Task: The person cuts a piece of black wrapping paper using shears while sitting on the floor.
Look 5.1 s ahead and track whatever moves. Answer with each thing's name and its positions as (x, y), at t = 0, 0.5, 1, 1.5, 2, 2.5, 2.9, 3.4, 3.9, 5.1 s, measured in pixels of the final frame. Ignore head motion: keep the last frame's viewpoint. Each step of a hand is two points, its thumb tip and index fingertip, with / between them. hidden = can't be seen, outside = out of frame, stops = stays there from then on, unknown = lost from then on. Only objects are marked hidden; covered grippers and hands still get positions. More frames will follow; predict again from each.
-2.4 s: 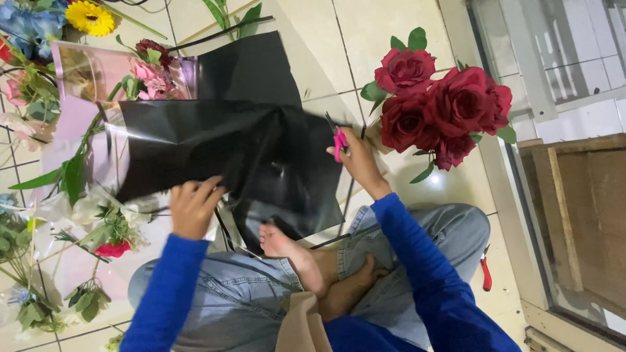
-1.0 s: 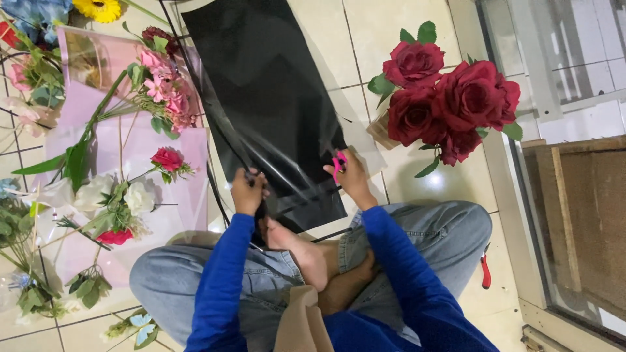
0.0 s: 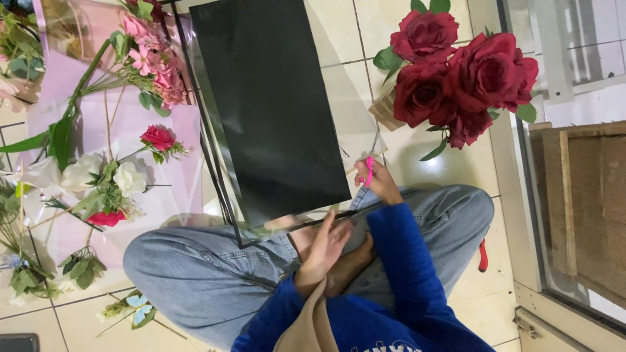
pink-handled scissors: (370, 166) (361, 177) (345, 177) (339, 167) (331, 163) (329, 162) (327, 161) (325, 159) (323, 154) (320, 142)
black wrapping paper with clear border: (272, 112) (267, 98) (264, 105) (268, 115) (266, 123) (265, 123) (263, 124) (262, 126) (261, 128) (261, 132)
left hand: (333, 210)/(337, 218) (313, 189)/(316, 196) (301, 205)/(300, 203) (289, 225)/(288, 219) (293, 234)/(292, 228) (295, 237)/(295, 230) (295, 238)/(295, 232) (295, 244)/(297, 240) (295, 246)/(296, 242) (292, 253)/(293, 250)
right hand: (358, 161)/(353, 166) (351, 175)/(348, 183) (335, 166)/(335, 187) (325, 156)/(333, 174) (320, 157)/(327, 174) (315, 158)/(327, 176) (313, 158)/(326, 175) (311, 157)/(328, 175) (309, 153)/(326, 169) (305, 141)/(325, 157)

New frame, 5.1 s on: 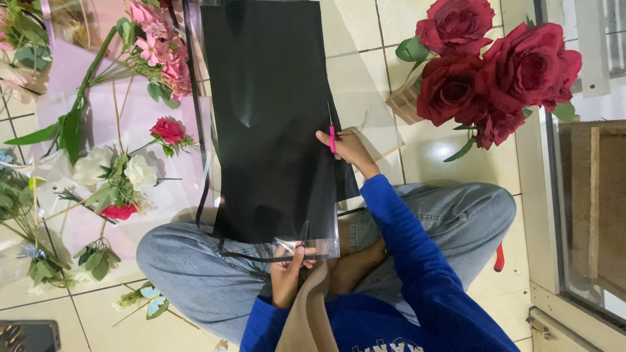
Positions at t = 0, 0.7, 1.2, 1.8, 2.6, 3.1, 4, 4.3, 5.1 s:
pink-handled scissors: (332, 134) (332, 123) (330, 116) (328, 107) (351, 105) (372, 144) (337, 129) (337, 127) (334, 119)
black wrapping paper with clear border: (270, 123) (271, 128) (272, 130) (270, 133) (271, 139) (270, 120) (273, 147) stops
left hand: (301, 247)/(302, 244) (301, 252)/(301, 248) (300, 257)/(301, 253) (301, 262)/(301, 258) (295, 259)/(298, 258) (298, 238)/(297, 235) (281, 264)/(290, 273) (281, 267)/(289, 275) (283, 270)/(284, 277)
right hand: (316, 132)/(337, 150) (314, 123)/(339, 137) (314, 115)/(325, 130) (311, 104)/(323, 118) (343, 93)/(343, 120) (377, 130)/(359, 159) (317, 122)/(334, 136) (318, 120)/(333, 136) (316, 117)/(334, 133)

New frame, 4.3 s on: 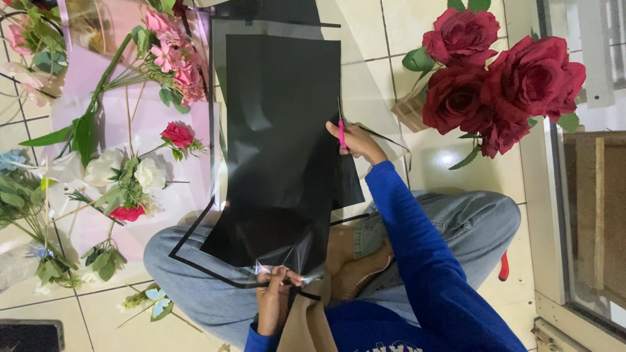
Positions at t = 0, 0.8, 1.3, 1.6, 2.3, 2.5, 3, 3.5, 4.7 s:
black wrapping paper with clear border: (279, 150) (278, 149) (276, 149) (276, 149) (279, 151) (280, 150) (281, 145) (280, 149) (275, 167)
left hand: (284, 267)/(292, 276) (286, 270)/(286, 277) (286, 270)/(286, 280) (287, 272)/(286, 281) (284, 272)/(283, 280) (284, 270)/(286, 275) (279, 258)/(281, 265) (267, 268)/(265, 266) (258, 279)/(256, 281)
right hand: (323, 123)/(337, 138) (321, 120)/(338, 136) (320, 118)/(340, 134) (318, 115)/(340, 132) (327, 114)/(343, 135) (333, 123)/(343, 146) (329, 138)/(346, 154) (323, 129)/(345, 144) (322, 132)/(337, 153)

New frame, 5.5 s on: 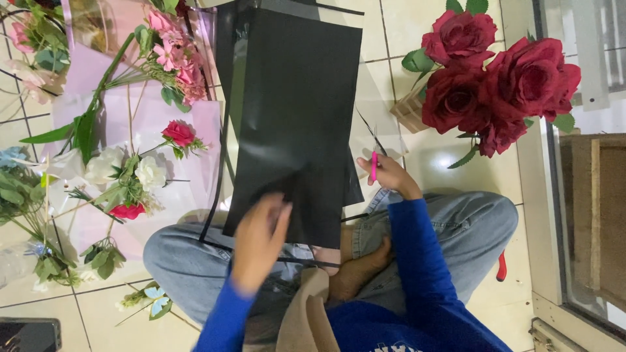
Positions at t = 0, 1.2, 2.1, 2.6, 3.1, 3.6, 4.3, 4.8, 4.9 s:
pink-handled scissors: (374, 161) (339, 130) (344, 115) (347, 121) (345, 119) (345, 114) (347, 111) (348, 117) (348, 116)
black wrapping paper with clear border: (291, 132) (280, 139) (283, 138) stops
left hand: (293, 213)/(286, 203) (335, 134)/(334, 131) (233, 143)/(203, 137) (268, 172)/(224, 138) (319, 140)/(311, 116) stops
right hand: (357, 158)/(364, 160) (326, 136)/(335, 145) (327, 108)/(344, 130) (330, 113)/(345, 132) (324, 116)/(343, 136) (327, 110)/(345, 132) (328, 109)/(344, 130) (331, 114)/(349, 139) (331, 114)/(350, 137)

